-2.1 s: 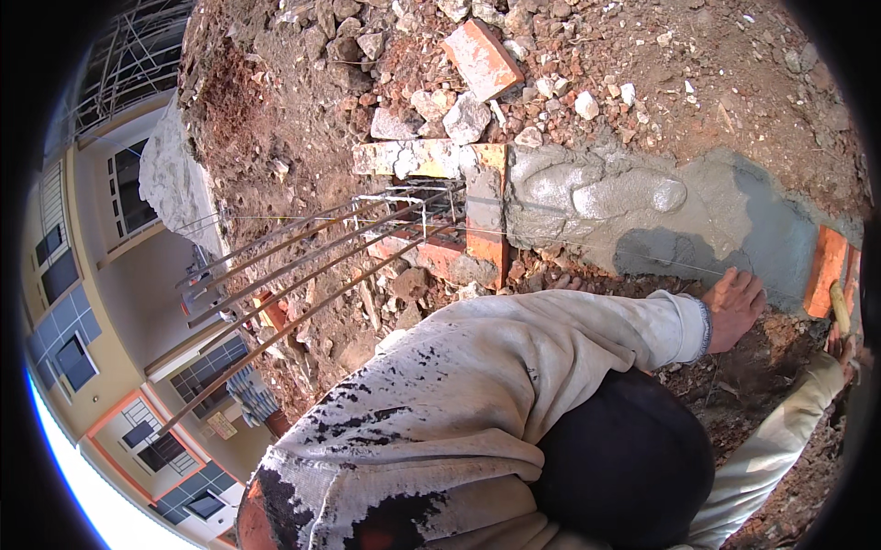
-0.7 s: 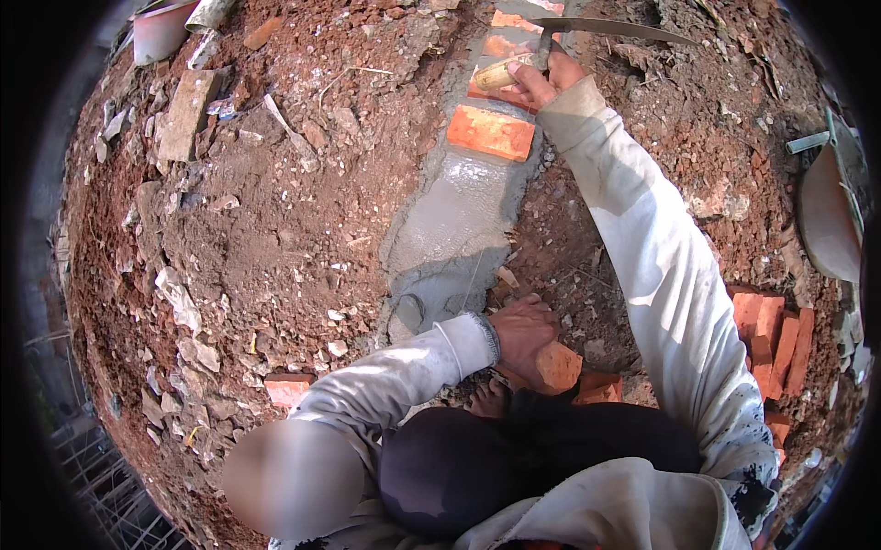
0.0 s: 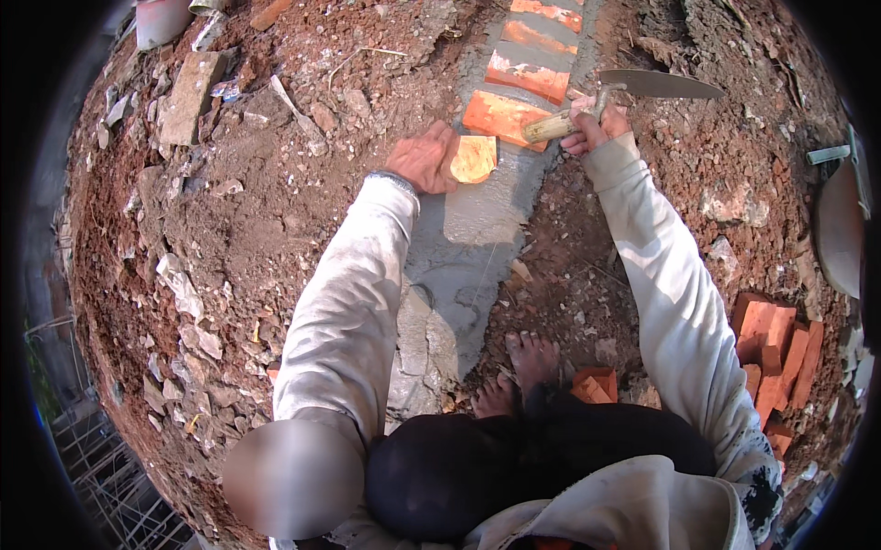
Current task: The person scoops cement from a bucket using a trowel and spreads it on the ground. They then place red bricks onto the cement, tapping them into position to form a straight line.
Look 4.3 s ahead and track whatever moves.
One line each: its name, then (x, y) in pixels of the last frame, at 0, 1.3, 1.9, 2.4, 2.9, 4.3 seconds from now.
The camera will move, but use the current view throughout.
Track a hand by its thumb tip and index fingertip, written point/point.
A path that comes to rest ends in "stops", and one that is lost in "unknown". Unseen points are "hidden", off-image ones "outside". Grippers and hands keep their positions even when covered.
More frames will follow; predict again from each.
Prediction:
steel trowel with wooden handle: (608, 94) (562, 166) (564, 146) (594, 134) (591, 145) (563, 152)
yellowish-orange brick with chipped corner: (461, 157) (436, 170) (498, 168) (510, 168) (508, 169) (494, 165)
left hand: (453, 179)/(450, 138) (443, 149)/(404, 174) (478, 189)/(490, 151) (487, 180)/(515, 145) (486, 187)/(511, 147) (466, 181)/(465, 146)
right hand: (573, 111)/(573, 106) (547, 165)/(546, 174) (559, 148)/(550, 159) (591, 143)/(579, 153) (543, 150)/(544, 137) (515, 159)/(511, 153)

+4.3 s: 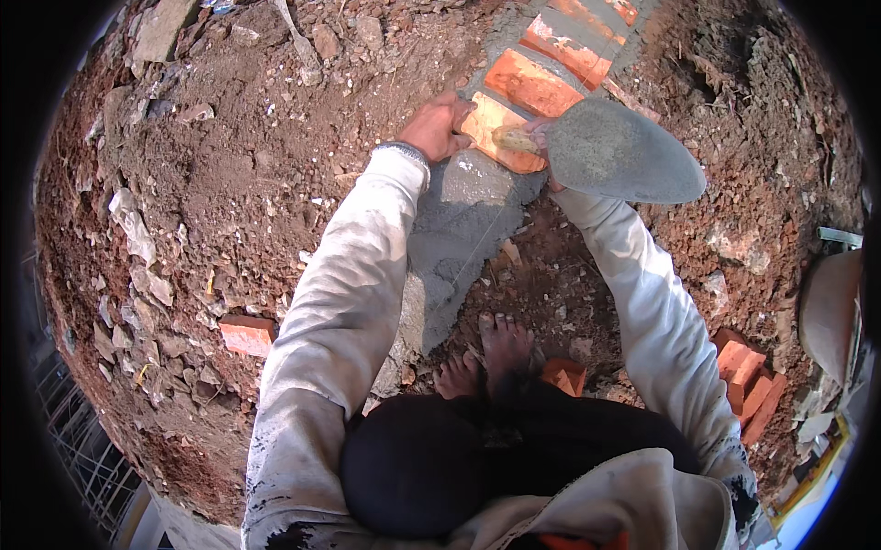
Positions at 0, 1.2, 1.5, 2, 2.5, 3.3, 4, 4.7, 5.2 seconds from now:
steel trowel with wooden handle: (595, 147) (663, 110) (646, 99) (652, 112) (626, 154) (626, 151) (625, 146) (742, 229) (731, 182)
yellowish-orange brick: (559, 382) (559, 382) (559, 382) (559, 382) (559, 382) (559, 382) (559, 382) (564, 402) (570, 392)
left hand: (469, 145)/(477, 108) (504, 104)/(517, 91) (504, 104)/(518, 89) (501, 113)/(516, 90) (501, 112)/(520, 90) (501, 134)/(523, 88) (491, 130)/(523, 87) (545, 402)/(574, 375) (558, 401)/(584, 410)
right hand: (541, 139)/(535, 131) (623, 79)/(617, 75) (609, 81)/(605, 79) (611, 91)/(604, 90) (585, 132)/(576, 130) (578, 134)/(576, 130) (577, 136)/(582, 126) (706, 170)/(702, 155) (713, 156)/(696, 138)

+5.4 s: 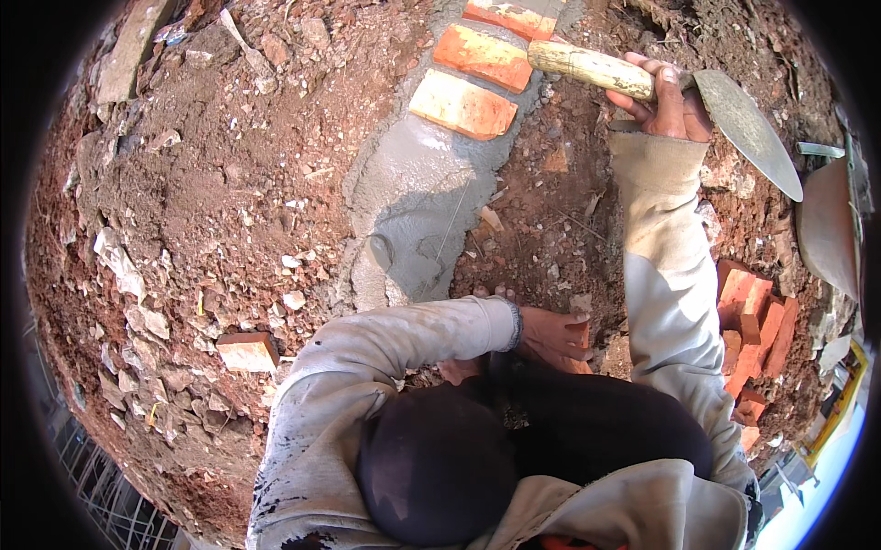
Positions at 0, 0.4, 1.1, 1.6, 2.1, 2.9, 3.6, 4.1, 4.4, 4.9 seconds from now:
steel trowel with wooden handle: (695, 91) (670, 96) (625, 74) (727, 73) (658, 82) (514, 147) (540, 153) (543, 159) (553, 144) (536, 155)
yellowish-orange brick: (574, 344) (570, 342) (571, 336) (487, 209) (405, 162) (444, 170) (444, 173) (439, 173) (440, 170) (443, 167)
left hand: (550, 361)/(574, 368) (546, 359)/(566, 368) (545, 352)/(571, 351) (456, 254)/(480, 201) (382, 167)/(406, 131) (428, 161)/(454, 133) (417, 160)/(441, 138) (416, 163)/(434, 134) (409, 170)/(434, 130) (406, 176)/(427, 129)
right hand: (667, 72)/(645, 62) (641, 75)/(625, 70) (602, 58)/(585, 53) (727, 60)/(700, 44) (643, 72)/(622, 63) (505, 145)/(492, 151) (503, 147)/(498, 136) (497, 163)/(488, 146) (502, 147)/(494, 130) (490, 162)/(482, 144)

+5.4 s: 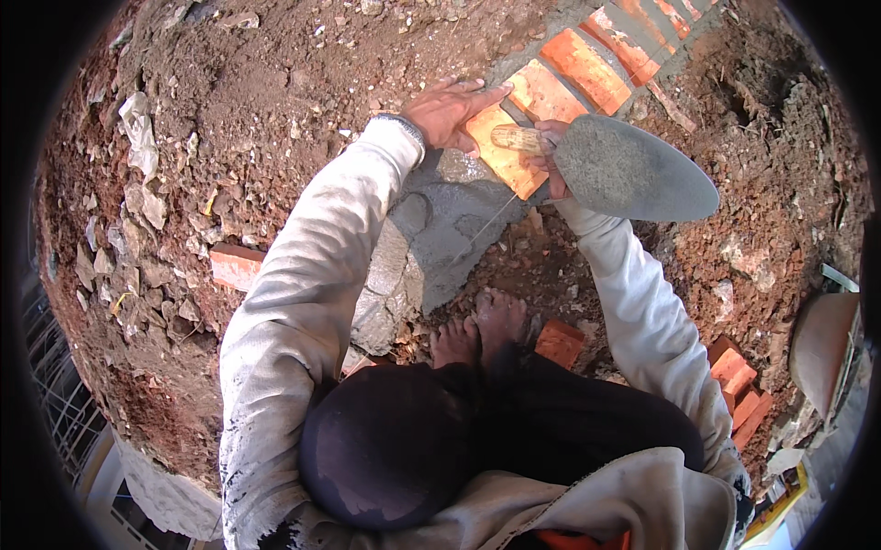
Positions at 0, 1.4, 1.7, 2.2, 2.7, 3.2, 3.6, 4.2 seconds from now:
steel trowel with wooden handle: (599, 159) (591, 134) (729, 192) (747, 236) (743, 189) (695, 160) (652, 178) (575, 222)
red brick: (559, 344) (559, 344) (559, 344) (559, 340) (430, 170) (469, 212) (465, 207) (461, 206)
left hand: (472, 148)/(510, 89) (474, 150)/(500, 79) (529, 318)/(558, 313) (547, 374)/(571, 373) (412, 194)/(457, 145) (447, 226)/(489, 191) (440, 220)/(488, 187) (427, 202)/(455, 162)
right hand: (552, 144)/(549, 125) (543, 124)/(540, 114) (702, 148)/(685, 131) (730, 196)/(717, 180) (729, 157)/(702, 134) (664, 137)/(641, 125) (615, 161)/(594, 155) (533, 210)/(527, 199)

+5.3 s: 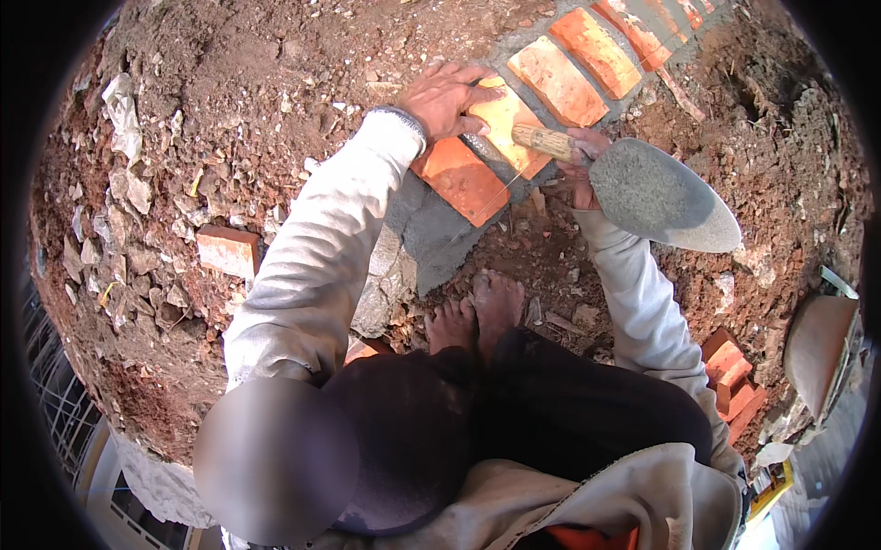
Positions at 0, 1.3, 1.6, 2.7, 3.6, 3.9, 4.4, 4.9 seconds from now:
steel trowel with wooden handle: (626, 179) (621, 115) (631, 133) (602, 192) (733, 220) (720, 339) (693, 460) (682, 505)
left hand: (478, 128)/(499, 93) (482, 129)/(495, 66) (481, 128)/(494, 63) (438, 181)/(446, 122) (530, 276)/(538, 245) (557, 352)/(559, 320) (439, 363)/(432, 351) (305, 372)/(305, 367)
right hand: (581, 151)/(585, 130) (562, 107)/(558, 94) (576, 109)/(570, 97) (544, 174)/(543, 162) (721, 208)/(709, 202) (695, 343)/(704, 338) (653, 491)/(667, 489) (648, 508)/(660, 512)

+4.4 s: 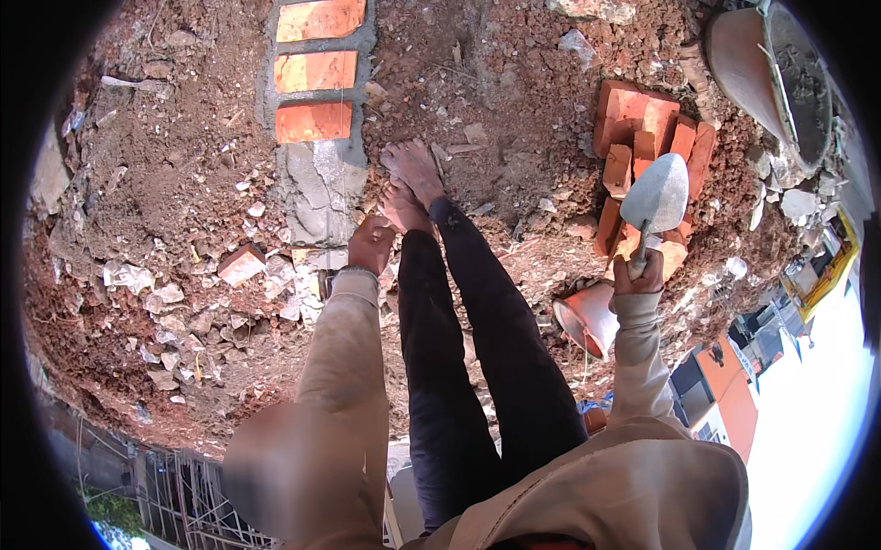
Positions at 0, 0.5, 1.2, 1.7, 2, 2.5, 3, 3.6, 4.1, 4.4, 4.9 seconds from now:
steel trowel with wooden handle: (650, 217) (693, 269) (703, 235) (654, 115) (642, 113) (671, 122) (457, 111) (352, 135) (351, 128) (371, 111) (367, 141)
red brick: (643, 155) (643, 155) (643, 155) (636, 145) (626, 127) (646, 165) (343, 197) (296, 156) (320, 151) (318, 155) (323, 146)
left hand: (393, 228)/(387, 224) (318, 291)/(317, 288) (372, 312)/(372, 310) (454, 263)/(449, 255) (495, 237)/(486, 228) (502, 239)/(497, 213) (344, 200)/(329, 167) (299, 167)/(309, 139) (318, 166)/(326, 136) (318, 181)/(297, 145) (319, 171)/(297, 138)
right hand: (620, 258)/(635, 253) (654, 278)/(674, 281) (665, 243)/(687, 248) (623, 154)/(659, 148) (637, 146)/(660, 131) (648, 178)/(672, 167) (442, 145)/(444, 130) (345, 159)/(341, 151) (351, 154)/(348, 144) (358, 147)/(352, 134) (349, 159)/(334, 151)

